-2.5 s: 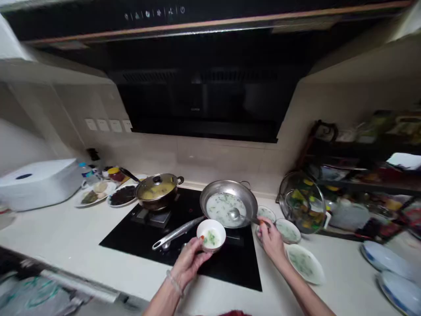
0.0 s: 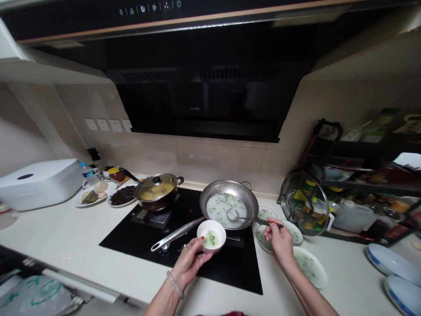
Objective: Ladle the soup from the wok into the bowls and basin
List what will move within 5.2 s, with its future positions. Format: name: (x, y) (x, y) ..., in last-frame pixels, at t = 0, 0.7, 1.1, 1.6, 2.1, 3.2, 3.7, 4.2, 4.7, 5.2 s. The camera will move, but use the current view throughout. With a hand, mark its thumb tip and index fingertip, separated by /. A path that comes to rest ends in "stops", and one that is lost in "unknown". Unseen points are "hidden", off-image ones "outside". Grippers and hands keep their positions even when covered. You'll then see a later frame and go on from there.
metal ladle: (253, 220) (254, 217) (249, 229) (248, 225) (251, 221) (257, 222) stops
right hand: (271, 219)/(270, 219) (277, 218)/(274, 217) (275, 232)/(268, 227) (274, 242)/(266, 232) (262, 226)/(258, 222) (273, 222)/(271, 222) (275, 223)/(274, 223) (274, 223)/(273, 224) stops

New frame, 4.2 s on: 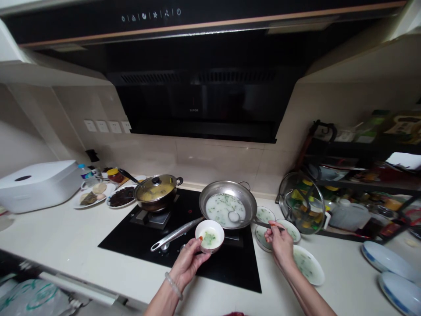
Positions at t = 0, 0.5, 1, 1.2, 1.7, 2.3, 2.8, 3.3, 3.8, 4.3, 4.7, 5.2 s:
metal ladle: (255, 221) (253, 221) (253, 222) (253, 222) (254, 220) (252, 218) (244, 228) (248, 220) (241, 217) (243, 218) (245, 218) (246, 221)
right hand: (272, 222)/(271, 222) (267, 221)/(266, 220) (269, 221)/(269, 221) (270, 221)/(269, 220) (270, 220)/(270, 219) (271, 218)/(270, 217) (267, 231)/(260, 226) (268, 231)/(262, 224) (252, 221)/(249, 217) (258, 216)/(257, 216) (260, 218)/(260, 217) (263, 220)/(263, 220)

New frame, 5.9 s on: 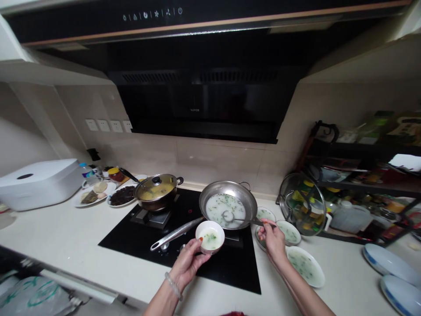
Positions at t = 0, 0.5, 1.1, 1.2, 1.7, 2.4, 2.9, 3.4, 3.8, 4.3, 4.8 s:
metal ladle: (247, 221) (248, 222) (248, 217) (248, 217) (241, 233) (246, 220) (250, 220) (252, 220) (252, 220) (249, 221) (239, 235)
right hand: (264, 220)/(263, 219) (263, 220)/(261, 220) (268, 218)/(266, 217) (269, 219)/(266, 218) (262, 243)/(255, 237) (259, 225)/(255, 220) (266, 219)/(264, 219) (268, 220)/(267, 219) (270, 220)/(268, 219) (272, 224)/(268, 221) (263, 252)/(252, 242)

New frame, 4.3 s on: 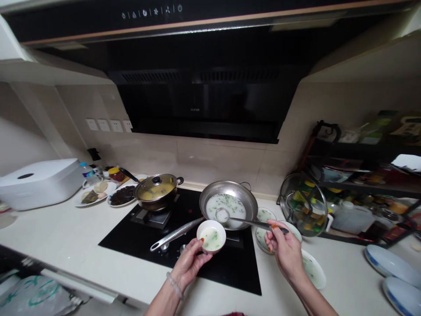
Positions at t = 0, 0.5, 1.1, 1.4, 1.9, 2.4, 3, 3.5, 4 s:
metal ladle: (250, 222) (240, 236) (251, 217) (243, 220) (248, 210) (243, 220) (252, 221) (245, 214) (247, 220)
right hand: (273, 226)/(269, 222) (264, 254)/(253, 243) (259, 228)/(250, 220) (252, 238)/(243, 228) (256, 224)/(244, 216) (251, 236)/(242, 228) (259, 237)/(249, 229) (257, 218)/(254, 213) (259, 220)/(257, 218)

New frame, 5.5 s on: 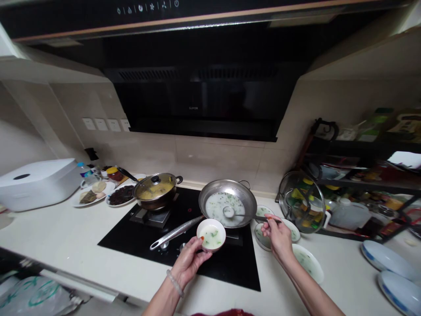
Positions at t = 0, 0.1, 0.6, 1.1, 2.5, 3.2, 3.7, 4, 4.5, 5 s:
small white bowl: (211, 235) (211, 235) (212, 236) (211, 235) (201, 237) (202, 235) (209, 232) stops
metal ladle: (250, 217) (251, 216) (248, 225) (244, 236) (241, 222) (241, 222) (247, 220) (249, 219) (247, 215) (246, 215)
left hand: (204, 238)/(201, 238) (204, 238)/(201, 239) (204, 238)/(202, 238) (204, 237)/(201, 236) (194, 238)/(191, 238) (194, 236)/(191, 236) (200, 234)/(200, 233) stops
right hand: (268, 215)/(267, 216) (269, 215)/(268, 215) (273, 226)/(267, 223) (267, 249)/(260, 239) (256, 223)/(256, 222) (256, 223)/(257, 222) (262, 219)/(262, 219) (265, 218)/(265, 218) (265, 214)/(265, 214) (266, 216)/(264, 214)

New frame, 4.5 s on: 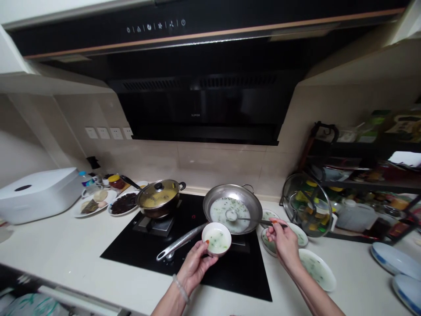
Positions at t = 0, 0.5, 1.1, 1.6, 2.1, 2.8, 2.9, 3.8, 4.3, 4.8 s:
metal ladle: (255, 220) (254, 221) (247, 239) (253, 231) (252, 223) stops
right hand: (273, 219)/(272, 219) (275, 221)/(272, 219) (270, 248)/(262, 241) (278, 240)/(270, 233) (264, 228)/(260, 223) (268, 223)/(267, 222) (269, 222)/(269, 223) (270, 223)/(269, 224) (271, 223)/(270, 223) (274, 227)/(271, 224)

